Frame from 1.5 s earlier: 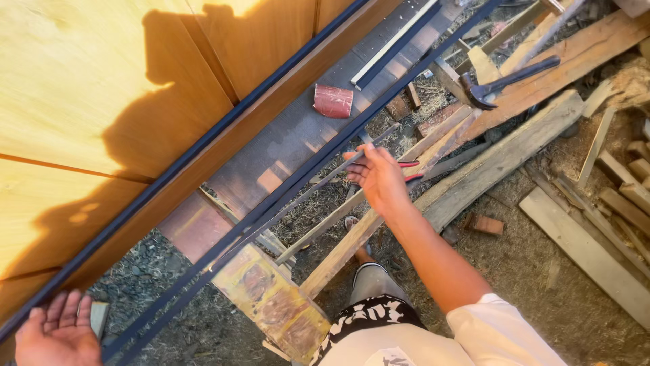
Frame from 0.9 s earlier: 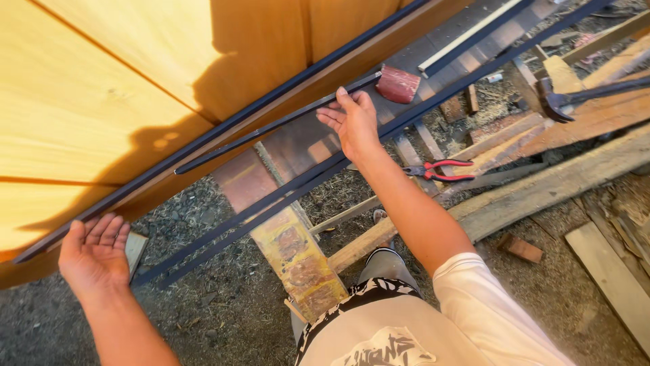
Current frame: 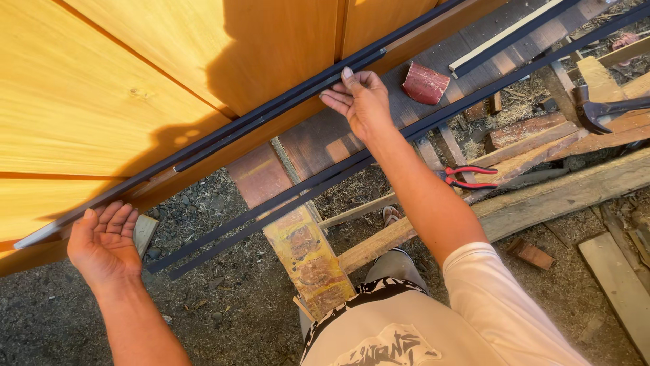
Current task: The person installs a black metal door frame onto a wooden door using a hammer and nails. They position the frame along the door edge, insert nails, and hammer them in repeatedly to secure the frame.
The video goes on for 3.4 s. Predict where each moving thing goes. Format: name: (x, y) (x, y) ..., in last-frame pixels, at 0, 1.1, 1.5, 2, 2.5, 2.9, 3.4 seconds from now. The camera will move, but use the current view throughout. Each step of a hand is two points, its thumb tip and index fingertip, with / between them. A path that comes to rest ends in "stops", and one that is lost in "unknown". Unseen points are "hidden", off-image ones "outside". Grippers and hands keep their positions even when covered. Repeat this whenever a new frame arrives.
short black trim strip: (280, 111) (287, 108) (294, 101) (293, 97) (311, 94) (292, 104) (278, 112)
left hand: (85, 211)/(101, 203) (227, 167)/(222, 176) (249, 123)/(241, 127) (229, 157)/(215, 148) (86, 208)/(106, 208) (82, 215)/(120, 216) (161, 164)/(181, 169)
right hand: (350, 70)/(353, 80) (353, 75)/(358, 86) (345, 74)/(353, 83) (349, 70)/(350, 82) (361, 69)/(357, 86) (360, 73)/(355, 91) (266, 108)/(270, 126)

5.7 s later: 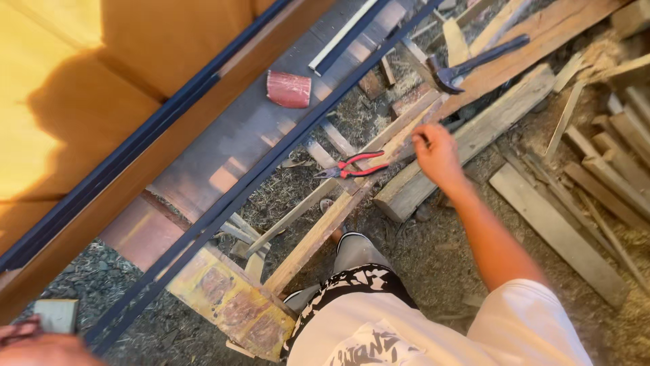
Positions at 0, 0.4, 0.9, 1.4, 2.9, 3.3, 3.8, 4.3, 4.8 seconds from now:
claw hammer: (471, 64) (478, 53) (477, 57) (481, 48) (480, 155) (451, 211) (416, 280) (382, 347) outside
small round tin lid: hidden hidden outside outside (238, 162) (191, 169) (201, 176) stops
left hand: outside (299, 132)/(296, 135) outside outside (252, 197)/(247, 187) (205, 197)/(204, 192) (194, 174)/(200, 165) (190, 169)/(195, 161) (198, 165)/(205, 161)
right hand: (416, 137)/(416, 133) (449, 89)/(446, 61) (426, 72)/(436, 65) (434, 65)/(445, 56) (442, 151)/(462, 151) (418, 285)/(418, 315) (399, 321)/(385, 346) (402, 326)/(373, 335) outside/(365, 343)

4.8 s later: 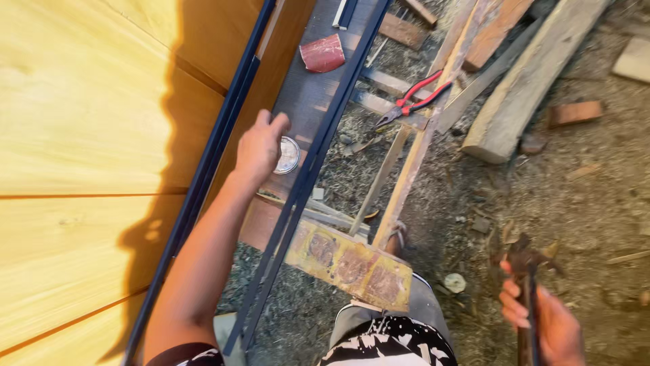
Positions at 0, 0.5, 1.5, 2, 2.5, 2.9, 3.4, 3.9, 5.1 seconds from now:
claw hammer: (526, 310) (430, 234) (306, 188) (300, 170) (286, 152) (266, 122) (268, 123) (295, 143) (286, 131)
small nail: hidden (278, 65) (259, 55) (258, 57) (259, 55) (262, 55) (267, 55) stops
left hand: (277, 137)/(281, 132) (274, 53)/(275, 53) (252, 47)/(254, 47) (245, 44)/(256, 45) (248, 47)/(259, 45) (249, 46)/(261, 45) (247, 46)/(258, 49) (250, 69)/(255, 47) (251, 84)/(246, 61)
right hand: (545, 285)/(505, 267) (441, 190)/(409, 176) (316, 151)/(297, 150) (314, 136)/(294, 129) (298, 121)/(288, 111) (278, 90)/(276, 79) (278, 92)/(274, 84) (310, 120)/(298, 114) (295, 105)/(286, 98)

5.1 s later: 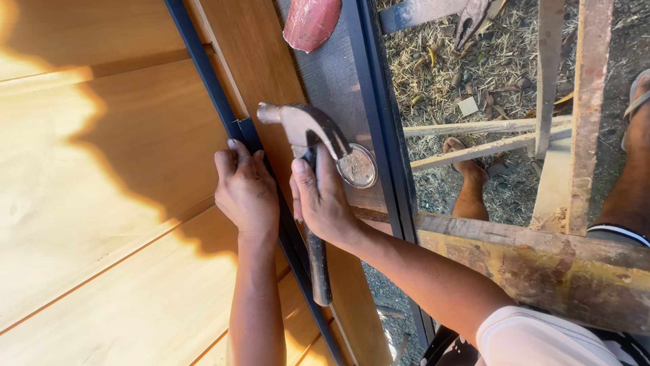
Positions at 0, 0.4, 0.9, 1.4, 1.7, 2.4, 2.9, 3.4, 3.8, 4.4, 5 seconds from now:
claw hammer: (313, 193) (293, 192) (304, 181) (300, 182) (326, 184) (309, 194) (298, 190) (302, 185) (309, 178) (294, 181) (309, 174)
left hand: (259, 152)/(235, 139) (259, 153)/(241, 139) (257, 148)/(238, 135) (258, 152)/(239, 138) (258, 152)/(239, 139) (224, 125)/(221, 117) (228, 122)/(229, 118) (228, 124)/(224, 118) (232, 129)/(217, 128) (269, 180)/(244, 157) (270, 181)/(246, 160)
right hand: (298, 162)/(291, 149) (275, 163)/(278, 147) (288, 155)/(287, 143) (278, 147)/(276, 144) (308, 178)/(304, 172) (298, 181)/(290, 158) (280, 170)/(278, 149) (277, 166)/(278, 152) (287, 166)/(286, 141) (273, 163)/(275, 145) (297, 166)/(293, 143)

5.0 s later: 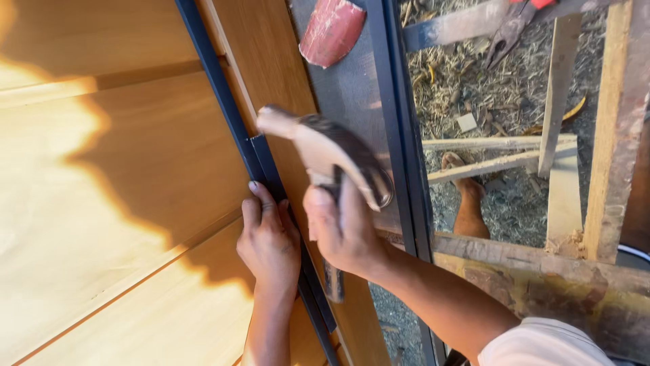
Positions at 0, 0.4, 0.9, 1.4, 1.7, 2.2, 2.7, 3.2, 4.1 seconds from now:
claw hammer: (330, 198) (327, 190) (301, 197) (315, 202) (308, 196) (419, 212) outside outside outside
left hand: (281, 202)/(256, 179) (280, 200)/(255, 178) (280, 207)/(256, 182) (280, 201)/(253, 179) (278, 203)/(255, 181) (282, 202)/(253, 180) (361, 196)/(355, 195) (364, 189)/(356, 184) (360, 178)/(358, 172)
right hand: (318, 190)/(312, 164) (311, 171)/(306, 153) (287, 185)/(286, 160) (290, 177)/(287, 149) (289, 181)/(290, 150) (412, 198)/(394, 187) outside outside outside

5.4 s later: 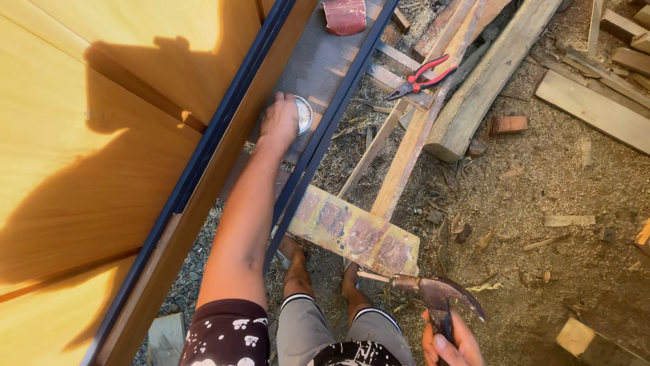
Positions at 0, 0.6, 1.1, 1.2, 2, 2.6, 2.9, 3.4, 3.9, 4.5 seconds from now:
claw hammer: (444, 327) (427, 318) (432, 325) (433, 328) (449, 350) (356, 274) (323, 247) (304, 225) (287, 201) (264, 170)
small nail: hidden hidden hidden hidden (305, 277) (255, 83) (248, 80) (244, 79) (248, 81) (249, 82)
left hand: (288, 108)/(288, 99) (288, 107)/(293, 100) (287, 112)/(294, 95) (290, 113)/(294, 99) (299, 284)/(300, 283) (248, 76)/(258, 79) (242, 75)/(255, 77) stops
right hand: (434, 335)/(425, 313) (423, 332)/(418, 305) (421, 341)/(417, 315) (426, 340)/(417, 316) (438, 332)/(424, 304) (360, 245)/(341, 229) (325, 215)/(309, 203) (311, 190)/(295, 182) (297, 166)/(286, 159) (274, 135)/(266, 135)

